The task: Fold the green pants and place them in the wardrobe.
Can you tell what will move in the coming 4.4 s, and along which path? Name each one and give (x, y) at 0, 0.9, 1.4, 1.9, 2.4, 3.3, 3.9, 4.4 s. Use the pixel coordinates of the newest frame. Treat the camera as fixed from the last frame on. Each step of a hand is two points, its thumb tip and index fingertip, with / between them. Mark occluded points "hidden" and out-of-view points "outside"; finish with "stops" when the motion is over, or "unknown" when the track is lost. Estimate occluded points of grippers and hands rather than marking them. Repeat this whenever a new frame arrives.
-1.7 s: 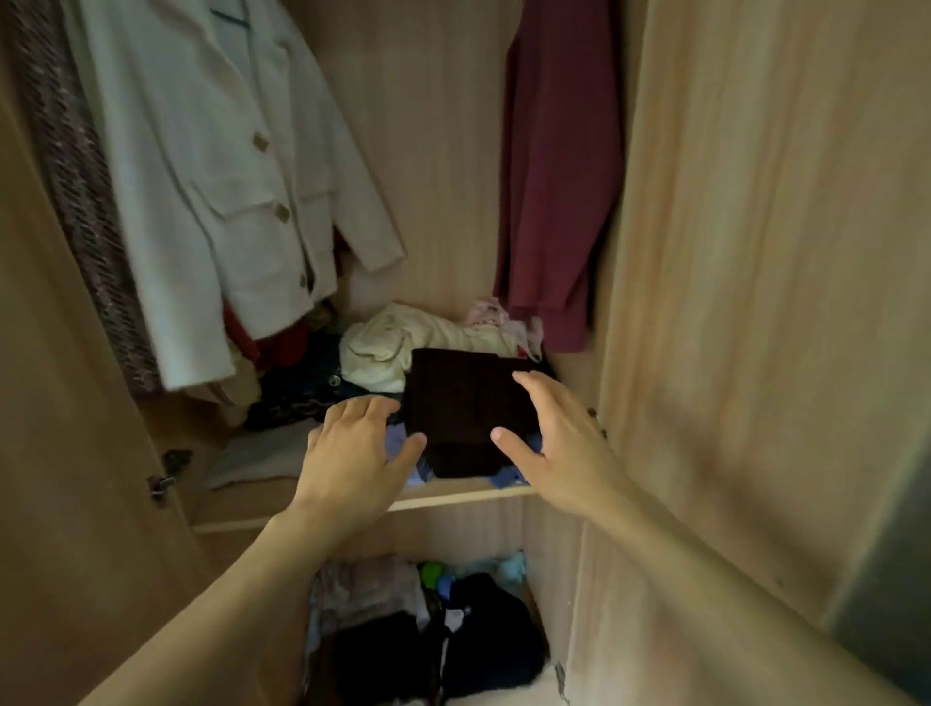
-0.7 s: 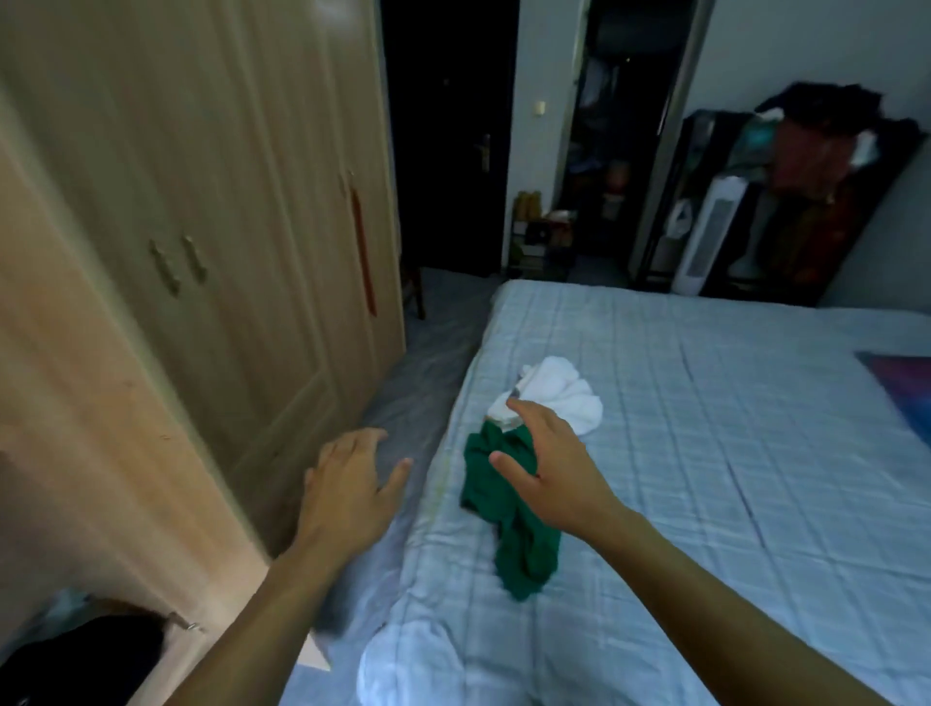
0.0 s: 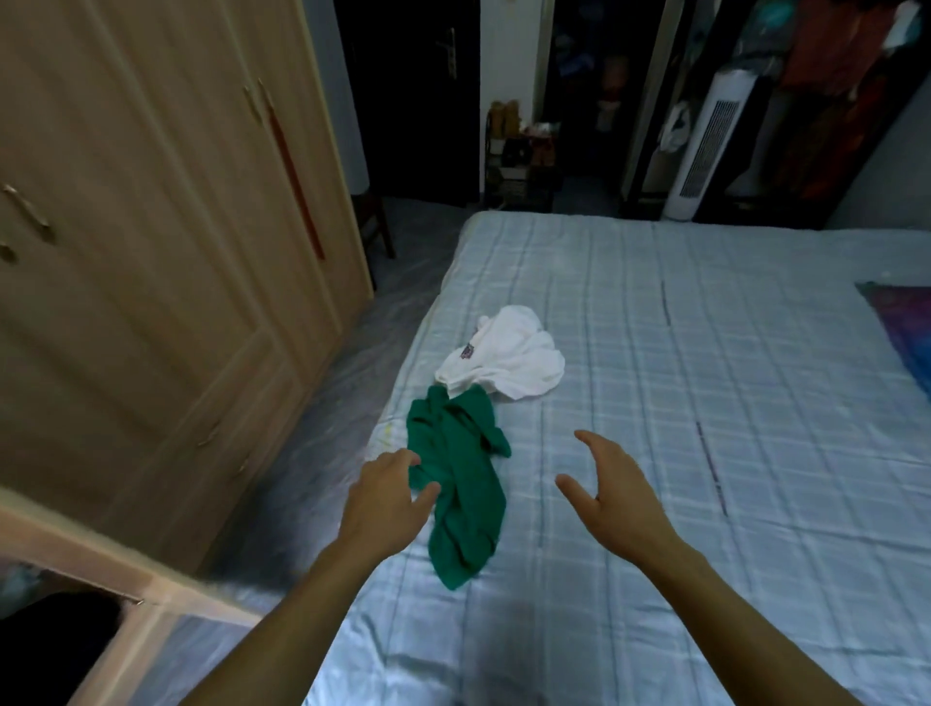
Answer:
green pants: (461, 477) (461, 477) (456, 464) (451, 437) (480, 393) (520, 319) (539, 315) (526, 321)
left hand: (440, 482)/(418, 464) (422, 501)/(423, 486) (424, 503)/(434, 490) (425, 449)/(431, 447) (458, 329)/(465, 326) (404, 198)/(407, 182) (406, 157)/(411, 149) (417, 165)/(434, 149)
right hand: (556, 474)/(578, 429) (437, 511)/(446, 490) (437, 523)/(449, 495) (464, 481)/(456, 471) (516, 400)/(508, 382) (674, 163)/(648, 136) (710, 198)/(682, 188) (693, 188)/(700, 216)

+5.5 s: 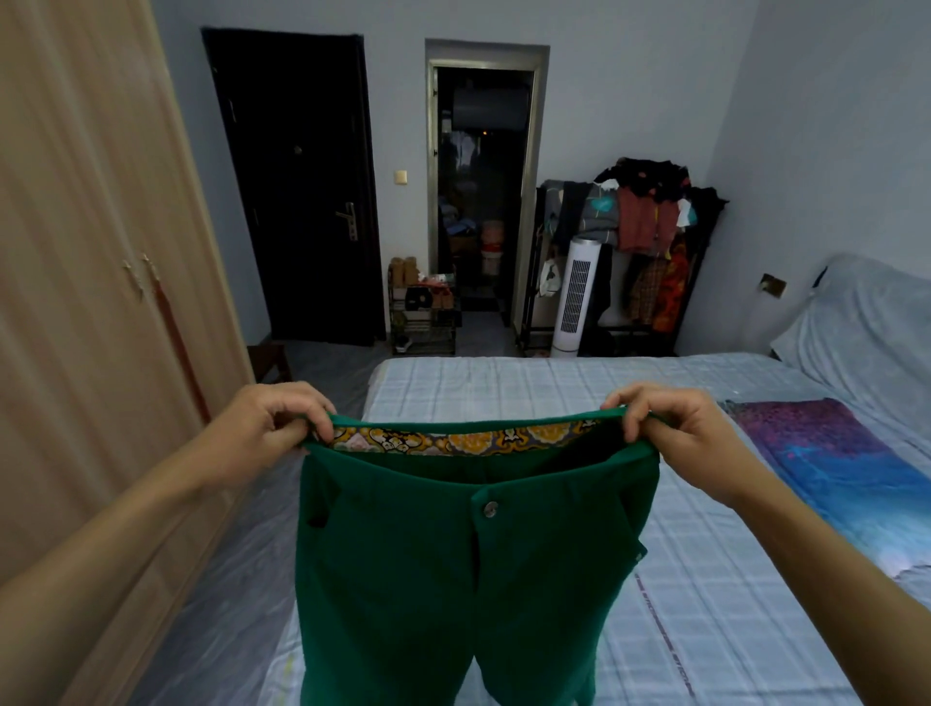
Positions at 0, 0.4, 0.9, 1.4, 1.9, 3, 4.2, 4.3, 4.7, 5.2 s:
green pants: (465, 568) (459, 580) (470, 567) (464, 552) (455, 566) (449, 596) (482, 557) (474, 557) (439, 504) (433, 524)
left hand: (305, 428)/(330, 442) (319, 475)/(315, 457) (308, 451)/(301, 441) (318, 409)/(310, 391) (344, 402)/(338, 409) (431, 426)/(462, 437) (426, 506)/(414, 496) (426, 482)/(407, 474) (444, 382)/(430, 370) (429, 397)/(418, 385)
right hand: (636, 424)/(629, 444) (615, 488)/(601, 455) (634, 438)/(636, 439) (638, 425)/(633, 405) (576, 407)/(585, 420) (444, 458)/(460, 445) (541, 431)/(536, 418) (545, 423)/(539, 408) (558, 389)/(573, 371) (540, 413)/(558, 411)

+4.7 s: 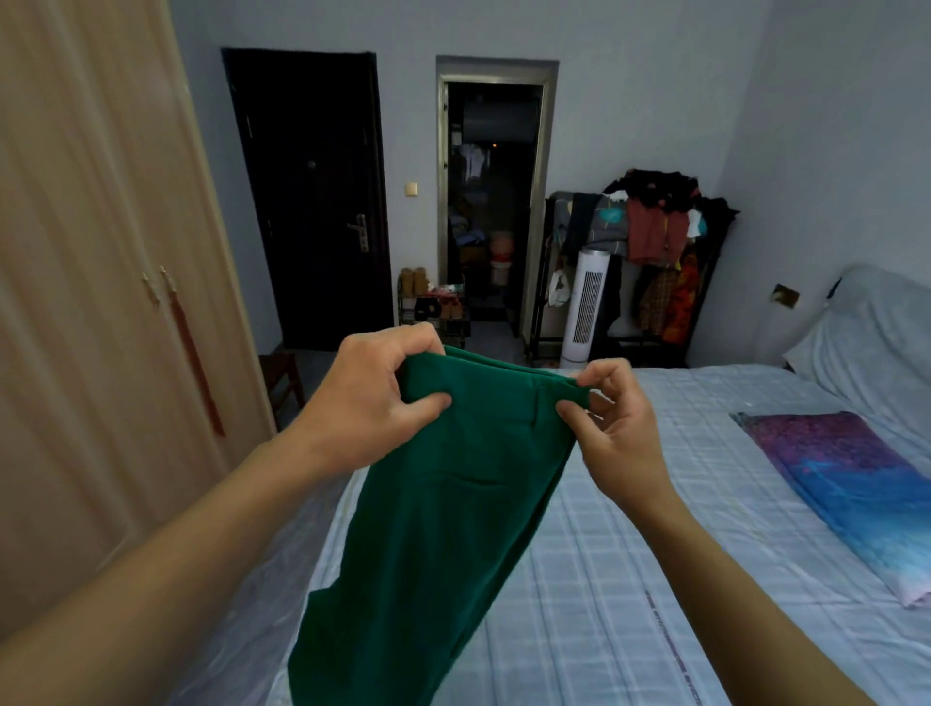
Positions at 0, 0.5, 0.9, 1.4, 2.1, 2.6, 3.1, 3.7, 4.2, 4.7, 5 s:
green pants: (444, 517) (439, 539) (477, 536) (526, 526) (566, 394) (578, 598) outside outside outside outside outside
left hand: (450, 395)/(436, 384) (435, 410)/(424, 398) (441, 438)/(435, 365) (466, 431)/(458, 408) (518, 345)/(506, 330) (513, 580)/(508, 558) outside outside outside (493, 671)/(492, 645) (501, 666)/(498, 646)
right hand: (564, 402)/(579, 385) (546, 426)/(564, 425) (579, 396)/(594, 397) (604, 393)/(615, 389) (639, 330)/(641, 311) (650, 556)/(645, 533) outside outside outside (576, 674)/(571, 663) (568, 677)/(567, 659)

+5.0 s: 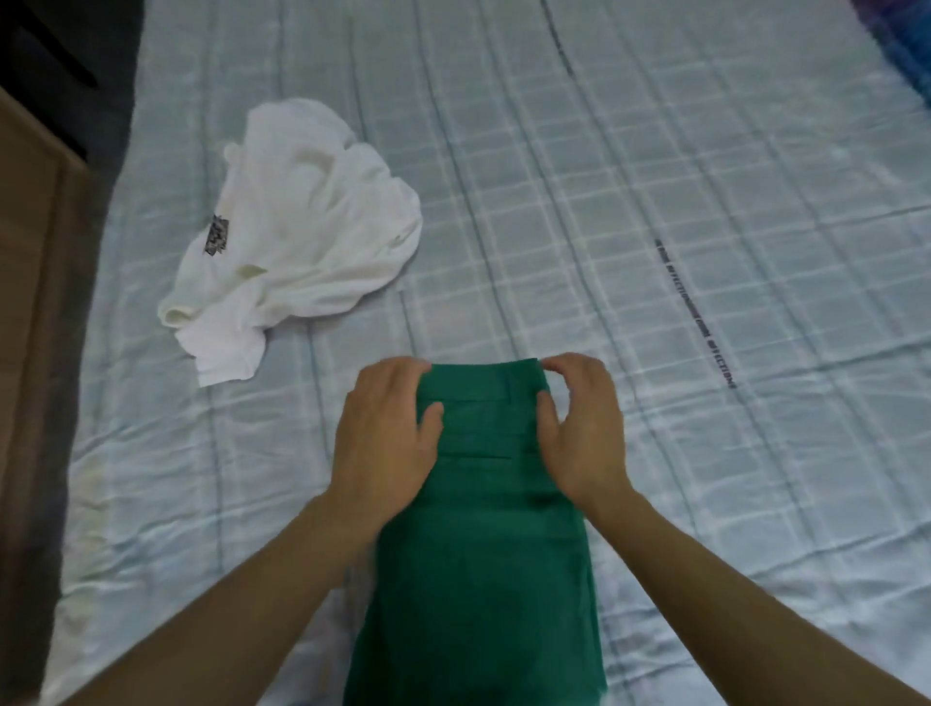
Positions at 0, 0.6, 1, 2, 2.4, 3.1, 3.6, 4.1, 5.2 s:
green pants: (483, 531) (473, 543) (473, 543) (474, 534) (476, 559) (484, 531) (489, 510) (474, 506) (475, 505)
left hand: (430, 402)/(422, 371) (455, 501)/(440, 440) (460, 513)/(438, 448) outside/(426, 650) outside (406, 484)/(410, 464) (459, 512)/(450, 459) (453, 508)/(438, 444) (442, 590)/(448, 505)
right hand: (548, 391)/(545, 364) (483, 491)/(502, 433) (486, 510)/(505, 445) (545, 682)/(513, 624) outside/(537, 695) (563, 485)/(565, 491) (554, 454)/(554, 420) (496, 498)/(518, 437) (502, 581)/(520, 501)

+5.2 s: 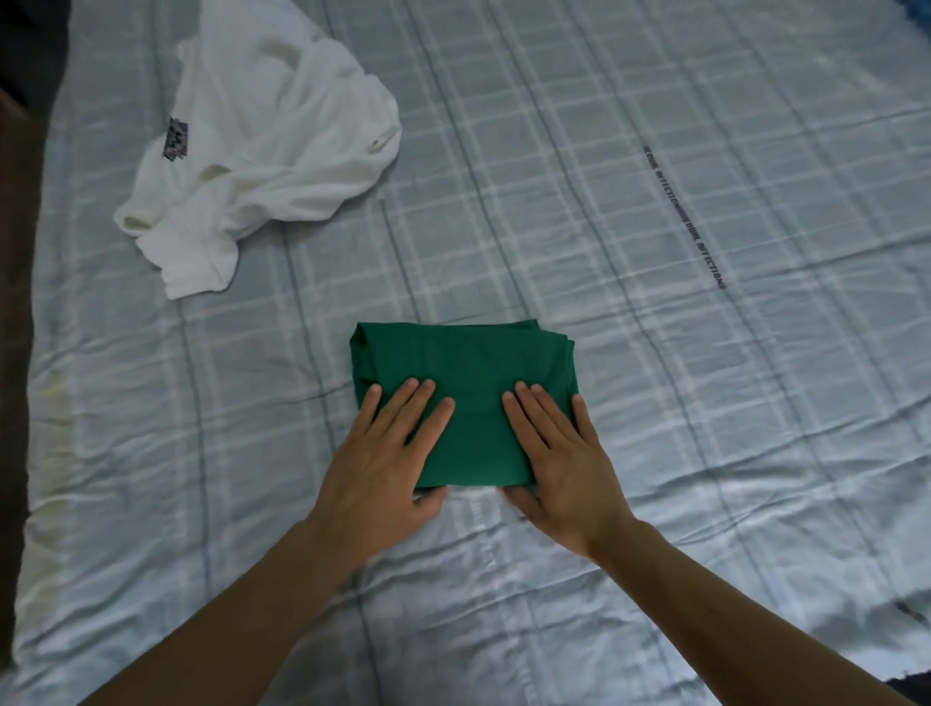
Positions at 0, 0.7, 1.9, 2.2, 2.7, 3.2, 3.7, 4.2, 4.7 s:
left hand: (438, 488)/(440, 405) (367, 458)/(394, 413) unknown
right hand: (499, 474)/(514, 397) (550, 447)/(523, 393) unknown

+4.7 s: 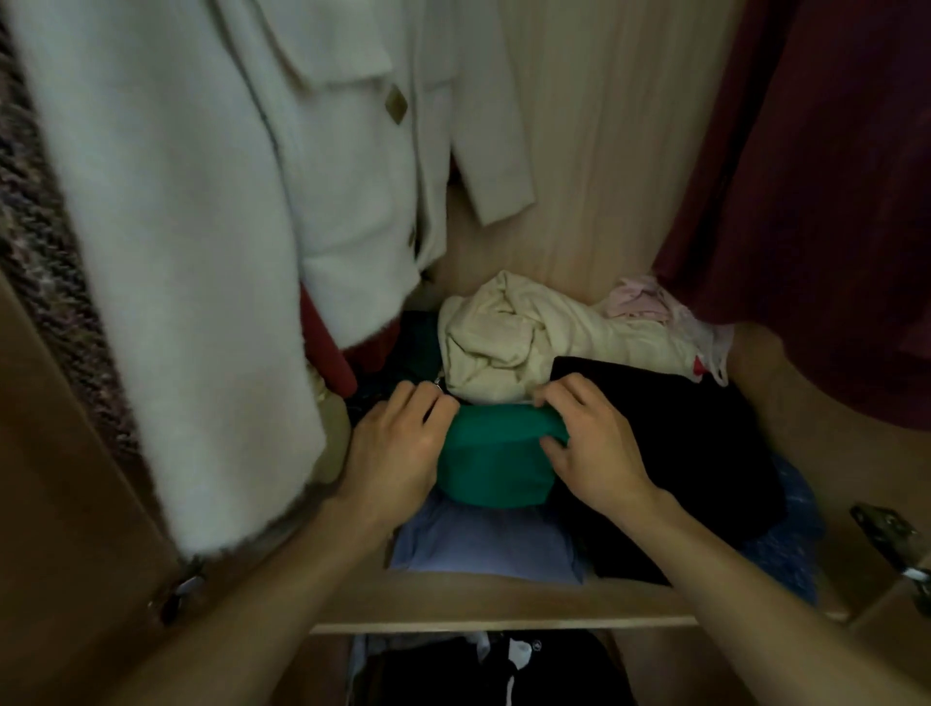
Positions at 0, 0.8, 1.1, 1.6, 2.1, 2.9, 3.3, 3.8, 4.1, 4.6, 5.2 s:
green pants: (492, 454) (470, 517) (477, 505) (466, 499) (466, 499) (466, 499) (466, 499) (466, 499) (466, 499) (466, 499) hidden
left hand: (411, 452)/(437, 422) (419, 569)/(439, 545) (425, 523)/(444, 509) (453, 527)/(438, 499) (452, 513)/(428, 467) (440, 531)/(432, 499) (521, 597)/(487, 556) outside outside unknown
right hand: (544, 445)/(540, 409) (506, 614)/(502, 536) (520, 575)/(503, 524) (473, 534)/(488, 508) (478, 530)/(482, 480) (496, 558)/(495, 504) (647, 650)/(630, 569) outside outside unknown

